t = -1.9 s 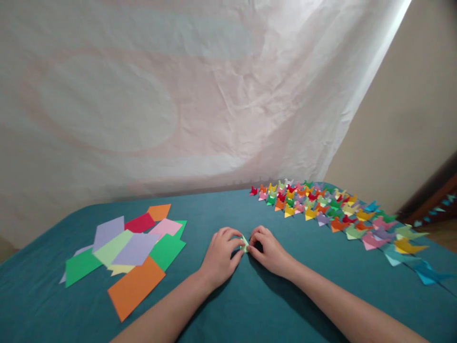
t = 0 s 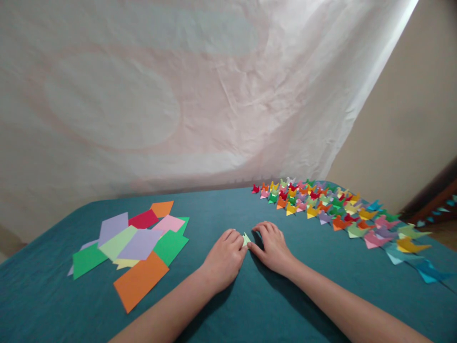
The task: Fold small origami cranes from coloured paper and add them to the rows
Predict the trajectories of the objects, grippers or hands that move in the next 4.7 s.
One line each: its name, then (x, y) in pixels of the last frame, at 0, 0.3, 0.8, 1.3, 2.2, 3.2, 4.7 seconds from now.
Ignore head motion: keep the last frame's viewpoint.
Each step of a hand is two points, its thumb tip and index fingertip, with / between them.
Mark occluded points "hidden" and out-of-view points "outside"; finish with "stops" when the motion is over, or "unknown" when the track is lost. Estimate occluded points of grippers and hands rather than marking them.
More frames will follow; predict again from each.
left hand: (246, 252)/(249, 250) (245, 254)/(248, 250) (245, 253)/(246, 253) (246, 252)/(247, 253) (244, 251)/(246, 255) (250, 239)/(251, 241) (254, 249)/(254, 248)
right hand: (250, 244)/(252, 233) (250, 242)/(252, 228) (251, 243)/(253, 229) (252, 238)/(254, 229) (247, 241)/(250, 233) (260, 240)/(259, 242) (258, 247)/(257, 249)

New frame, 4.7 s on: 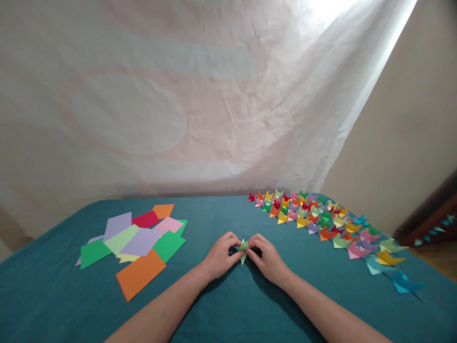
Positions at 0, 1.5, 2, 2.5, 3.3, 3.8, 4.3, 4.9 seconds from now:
light green origami crane: (243, 249) (244, 255) (245, 255) (244, 244) (239, 242) (238, 242) (238, 240) (237, 238)
left hand: (244, 252)/(245, 251) (244, 254)/(245, 258) (245, 253)/(246, 258) (242, 242)/(245, 246) (240, 240)/(242, 243) (241, 239)/(243, 243) (241, 238)/(241, 243) (238, 235)/(240, 239)
right hand: (248, 250)/(247, 252) (247, 256)/(248, 258) (248, 255)/(249, 258) (251, 246)/(248, 244) (243, 237)/(242, 240) (242, 237)/(241, 240) (243, 236)/(242, 239) (241, 239)/(242, 239)

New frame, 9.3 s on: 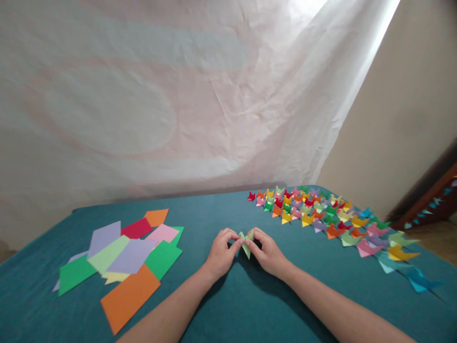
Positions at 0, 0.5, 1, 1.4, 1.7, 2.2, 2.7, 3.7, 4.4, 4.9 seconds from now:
left hand: (243, 240)/(241, 244) (242, 239)/(242, 242) (243, 242)/(243, 246) (240, 238)/(240, 241) (239, 237)/(240, 239) (239, 236)/(240, 239) (241, 240)/(241, 241) (242, 242)/(241, 235) stops
right hand: (247, 241)/(248, 247) (248, 239)/(249, 246) (247, 241)/(249, 245) (248, 240)/(248, 245) (246, 242)/(247, 246) (247, 241)/(247, 245) (252, 235)/(248, 237) (249, 236)/(246, 237) (245, 243)/(245, 245) (247, 240)/(249, 245)

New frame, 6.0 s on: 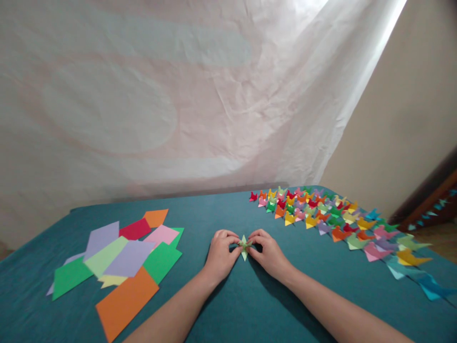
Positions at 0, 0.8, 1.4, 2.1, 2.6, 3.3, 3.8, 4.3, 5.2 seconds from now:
left hand: (242, 247)/(244, 246) (240, 249)/(245, 241) (240, 250)/(244, 243) (239, 248)/(241, 235) (240, 251)/(241, 232) (239, 249)/(243, 235) (240, 250)/(243, 237) (239, 251)/(241, 236) (228, 250)/(237, 232)
right hand: (248, 247)/(246, 248) (247, 254)/(242, 242) (247, 256)/(243, 244) (250, 251)/(247, 230) (248, 256)/(245, 232) (251, 251)/(245, 236) (250, 251)/(245, 239) (250, 252)/(244, 241) (249, 250)/(247, 246)

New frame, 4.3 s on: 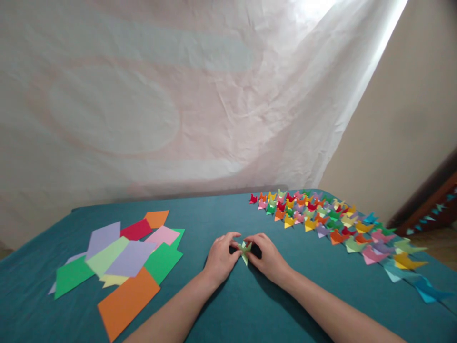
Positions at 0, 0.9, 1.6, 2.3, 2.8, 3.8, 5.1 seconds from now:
light green origami crane: (245, 251) (243, 251) (244, 252) (245, 252) (244, 252) (281, 221) (298, 226)
left hand: (239, 253)/(241, 237) (228, 251)/(237, 233) (240, 252)/(242, 241) (240, 254)/(242, 240) (226, 251)/(235, 233) stops
right hand: (250, 253)/(244, 243) (249, 251)/(248, 248) (251, 250)/(249, 254) (251, 252)/(249, 254) (248, 257)/(243, 245) (288, 222)/(287, 225) (307, 229)/(306, 232)

